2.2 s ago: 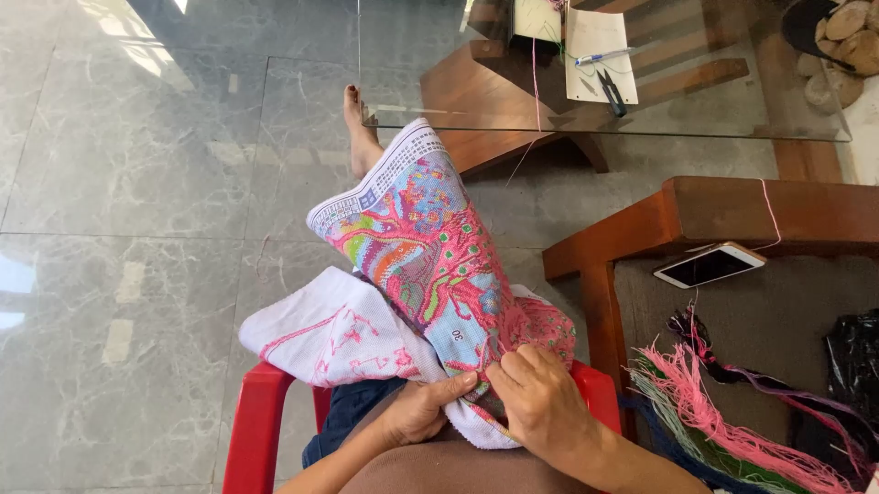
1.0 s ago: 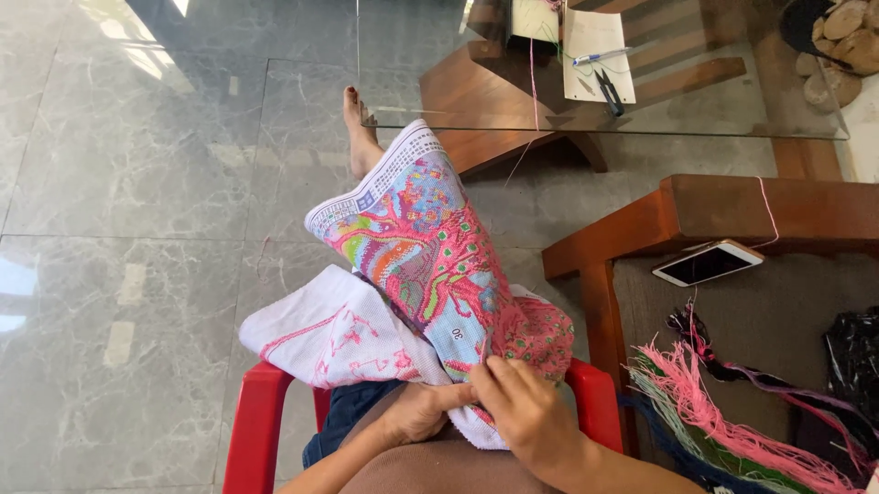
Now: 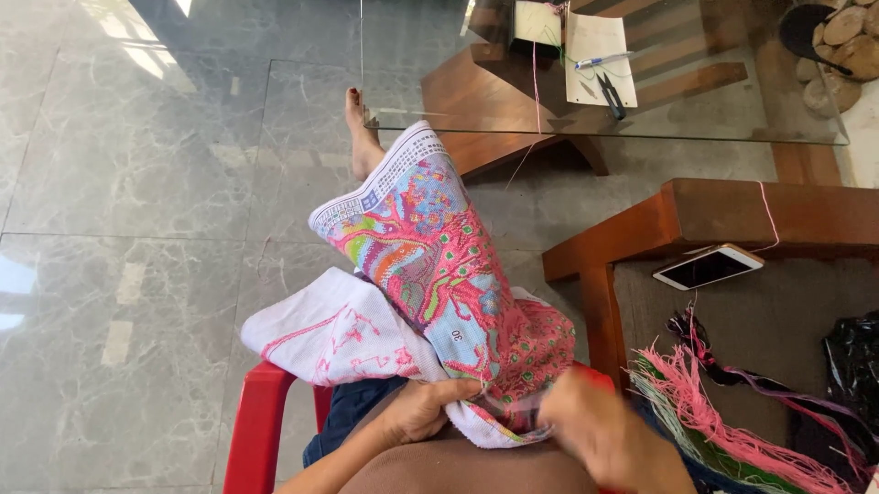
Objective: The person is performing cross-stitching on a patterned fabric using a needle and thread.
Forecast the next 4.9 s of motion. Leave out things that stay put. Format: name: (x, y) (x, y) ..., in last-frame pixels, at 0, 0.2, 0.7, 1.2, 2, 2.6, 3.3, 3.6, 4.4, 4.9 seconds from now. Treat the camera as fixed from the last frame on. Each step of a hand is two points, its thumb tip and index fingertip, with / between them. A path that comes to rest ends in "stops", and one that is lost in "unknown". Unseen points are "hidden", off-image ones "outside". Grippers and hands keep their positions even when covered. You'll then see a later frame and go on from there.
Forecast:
colorful cross-stitch fabric: (419, 292) (419, 292) (418, 290) (422, 292) (515, 334) (515, 334) (515, 334) (515, 334) (515, 334) (445, 293)
needle with pink thread: (522, 398) (532, 345) (494, 357) (536, 379) (530, 330) (518, 333) (487, 335) (482, 385) (530, 355) (552, 303)
left hand: (481, 385)/(488, 357) (480, 385)/(487, 353) (476, 382)/(484, 359) (478, 371)/(490, 358) (529, 347)/(529, 346) (518, 344)/(513, 345) (466, 323)/(459, 338) (458, 360)/(455, 367) (430, 407)/(426, 404) (483, 377)/(493, 352)
right hand: (565, 427)/(541, 416) (557, 326)/(552, 324) (505, 367)/(490, 365) (592, 373)/(590, 388) (536, 327)/(534, 339) (522, 329)/(518, 341) (511, 321)/(510, 339) (511, 380)/(515, 395) (582, 328)/(573, 335) (598, 290)/(596, 290)

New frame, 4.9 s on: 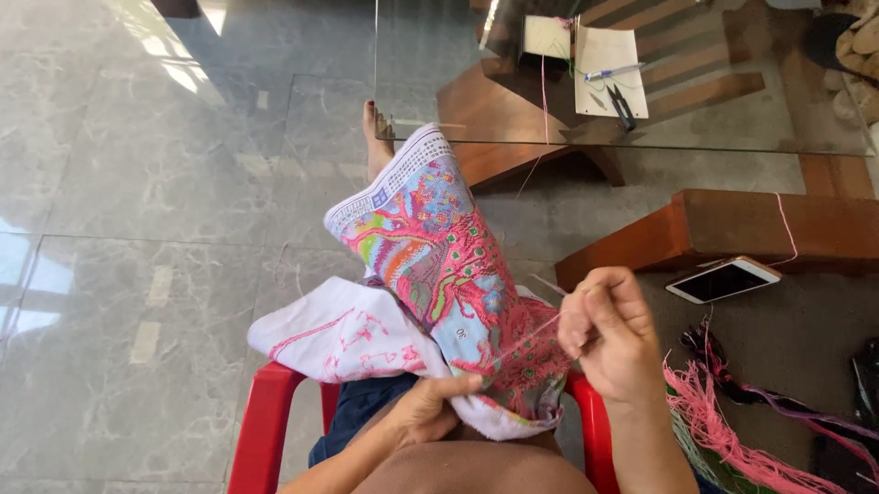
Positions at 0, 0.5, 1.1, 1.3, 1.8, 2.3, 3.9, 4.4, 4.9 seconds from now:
colorful cross-stitch fabric: (426, 291) (412, 268) (406, 266) (406, 266) (407, 263) (406, 265) (408, 273) (417, 283) (408, 281)
needle with pink thread: (544, 307) (484, 360) (490, 353) (492, 357) (489, 356) (481, 366) (471, 385) (485, 365) (498, 346)
left hand: (480, 381)/(493, 358) (480, 397)/(488, 370) (477, 384)/(491, 366) (476, 386)/(489, 374) (475, 386)/(490, 366) (476, 385)/(484, 358) (470, 401)/(478, 384) (468, 397)/(486, 369) (467, 386)/(484, 367)
right hand: (590, 295)/(588, 295) (503, 379)/(487, 365) (503, 371)/(487, 358) (504, 372)/(490, 365) (504, 369)/(485, 366) (491, 360)/(493, 369) (473, 432)/(463, 422) unknown

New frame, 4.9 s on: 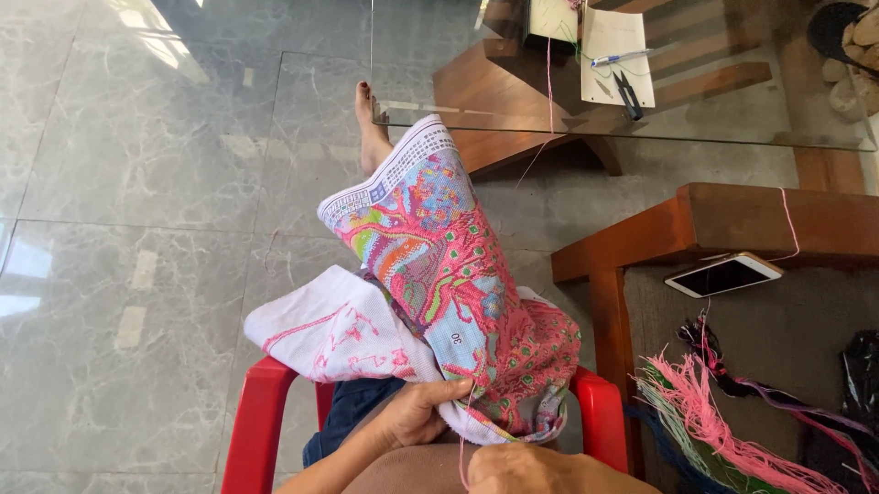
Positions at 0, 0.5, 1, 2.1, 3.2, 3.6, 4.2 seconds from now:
needle with pink thread: (506, 348) (517, 330) (483, 376) (480, 380) (496, 453) (488, 408) (485, 398)

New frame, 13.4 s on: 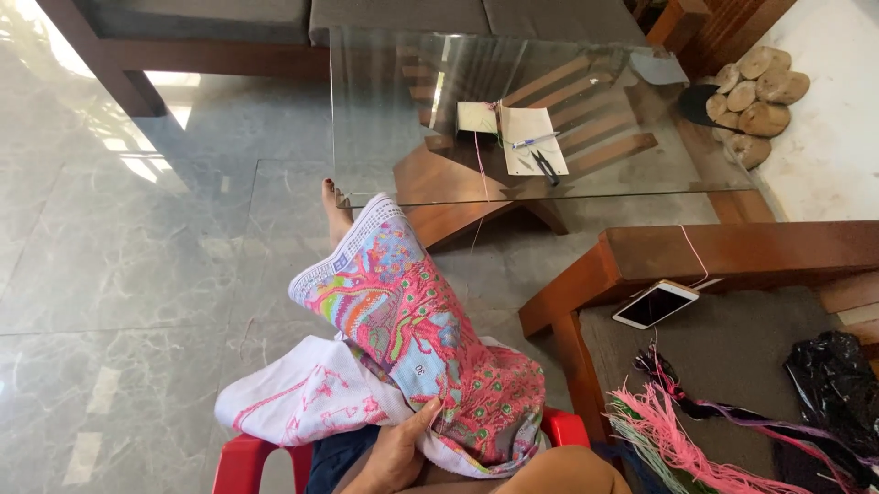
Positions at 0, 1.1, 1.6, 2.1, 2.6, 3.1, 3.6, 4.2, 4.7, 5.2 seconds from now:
needle with pink thread: hidden hidden hidden hidden (447, 404) (451, 401) (470, 345) (461, 385) (462, 382) (493, 378)
left hand: (438, 401)/(434, 369) (441, 398)/(441, 369) (444, 406)/(449, 376) (443, 404)/(451, 378) (446, 407)/(453, 391) (456, 425)/(461, 401) (446, 417)/(462, 401) (449, 414)/(466, 402) (451, 410)/(467, 398) (482, 399)/(492, 401)
right hand: (158, 255)/(176, 270) (319, 338)/(310, 342) unknown

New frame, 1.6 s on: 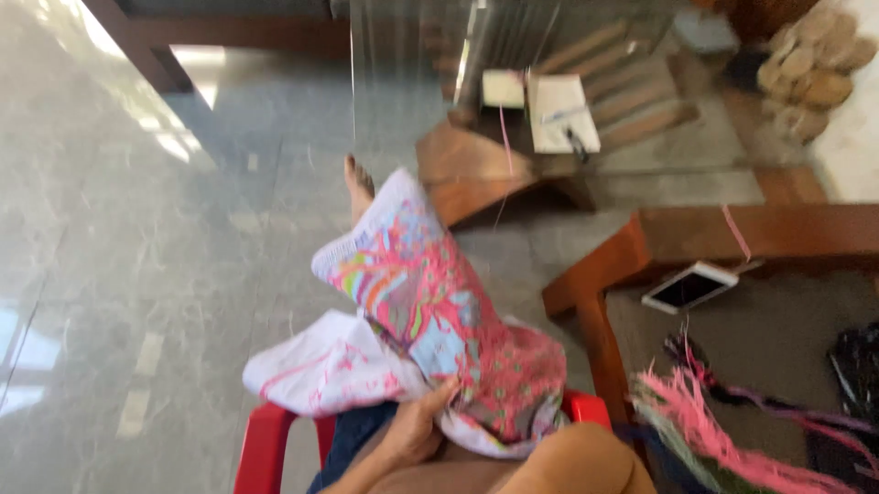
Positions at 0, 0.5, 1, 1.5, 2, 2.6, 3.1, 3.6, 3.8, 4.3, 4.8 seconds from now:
colorful cross-stitch fabric: (419, 316) (412, 307) (406, 314) (402, 314) (401, 315) (401, 313) (400, 311) (411, 305) stops
needle with pink thread: hidden hidden (460, 376) (463, 373) (483, 318) (474, 357) (475, 355) (507, 351) (508, 351) (498, 366) (497, 364)
left hand: (457, 377)/(463, 348) (456, 375)/(465, 350) (459, 378)/(466, 363) (468, 396)/(475, 373) (459, 388)/(476, 373) (462, 385)/(480, 374) (464, 381)/(481, 370) (496, 372)/(506, 374) stops

